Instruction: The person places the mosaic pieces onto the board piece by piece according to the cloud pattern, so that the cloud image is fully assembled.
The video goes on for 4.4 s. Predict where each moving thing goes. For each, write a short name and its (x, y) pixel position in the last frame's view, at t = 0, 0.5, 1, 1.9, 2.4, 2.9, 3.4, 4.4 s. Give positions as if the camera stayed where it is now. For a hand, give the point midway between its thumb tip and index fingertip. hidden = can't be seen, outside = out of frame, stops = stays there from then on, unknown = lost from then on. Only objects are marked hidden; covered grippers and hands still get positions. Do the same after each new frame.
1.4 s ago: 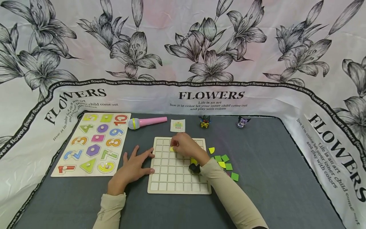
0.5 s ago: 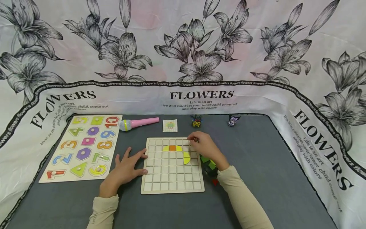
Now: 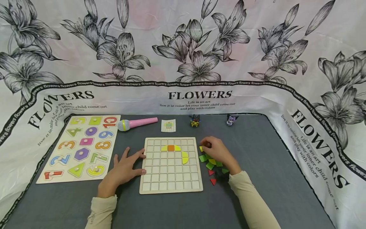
yellow quarter-circle mosaic piece: (202, 149) (202, 148) (202, 148) (178, 147) (165, 148) (157, 152) (155, 155) (155, 156)
right hand: (204, 145) (204, 148) (204, 146) (181, 144) (170, 147) (161, 150) (159, 153) (160, 154)

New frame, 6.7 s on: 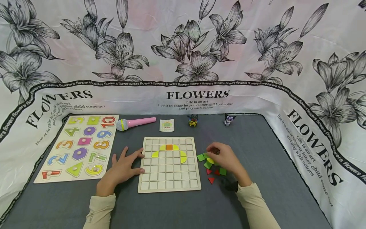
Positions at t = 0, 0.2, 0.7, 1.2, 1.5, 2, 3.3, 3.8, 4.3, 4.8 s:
yellow quarter-circle mosaic piece: (210, 160) (210, 160) (210, 160) (212, 160) (210, 157) (192, 154) (155, 160) stops
right hand: (209, 152) (213, 155) (213, 159) (214, 160) (211, 158) (194, 154) (159, 158) (159, 158) (159, 157) (167, 157)

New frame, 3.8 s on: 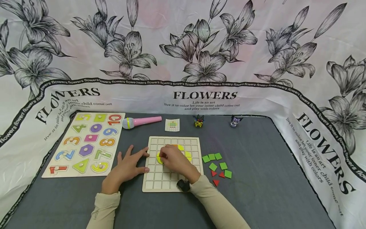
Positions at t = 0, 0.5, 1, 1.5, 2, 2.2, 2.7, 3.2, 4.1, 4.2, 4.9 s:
green square mosaic piece: (206, 159) (206, 159) (206, 159) (206, 159) (206, 159) (206, 159) (206, 158) (207, 156) (186, 149) (183, 150) (167, 153)
right hand: (164, 158) (164, 157) (172, 158) (189, 152) (206, 151) (209, 152) (207, 158) (208, 154) (190, 148) (187, 149) (172, 151)

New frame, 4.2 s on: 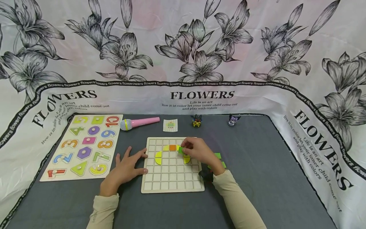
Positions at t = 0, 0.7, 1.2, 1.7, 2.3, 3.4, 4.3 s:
green square mosaic piece: (181, 150) (166, 153) stops
right hand: (185, 149) (170, 151) (168, 152) (168, 152) (172, 152) (210, 152) (214, 153)

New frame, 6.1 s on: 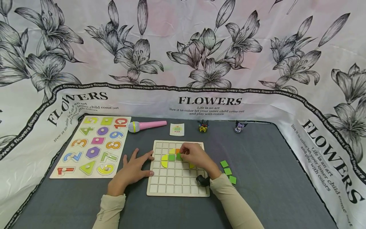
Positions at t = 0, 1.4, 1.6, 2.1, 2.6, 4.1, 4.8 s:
green square mosaic piece: (224, 163) (224, 163) (224, 163) (224, 164) (224, 164) (204, 157) (187, 156)
right hand: (184, 155) (187, 156) (194, 155) (217, 157) (227, 164) (208, 156) (191, 154)

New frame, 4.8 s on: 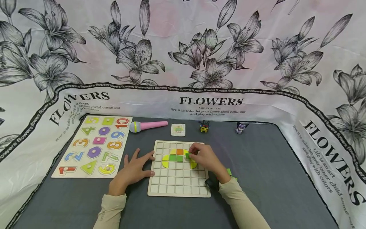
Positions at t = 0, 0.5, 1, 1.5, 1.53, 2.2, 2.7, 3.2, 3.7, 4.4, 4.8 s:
green square mosaic piece: (229, 171) (229, 171) (229, 171) (229, 171) (229, 171) (229, 171) (229, 170) (219, 167) (192, 165) (186, 165) (187, 165)
right hand: (192, 154) (190, 156) (189, 158) (200, 156) (202, 156) (228, 168) (230, 170) (221, 165) (196, 162) (191, 163) (201, 163)

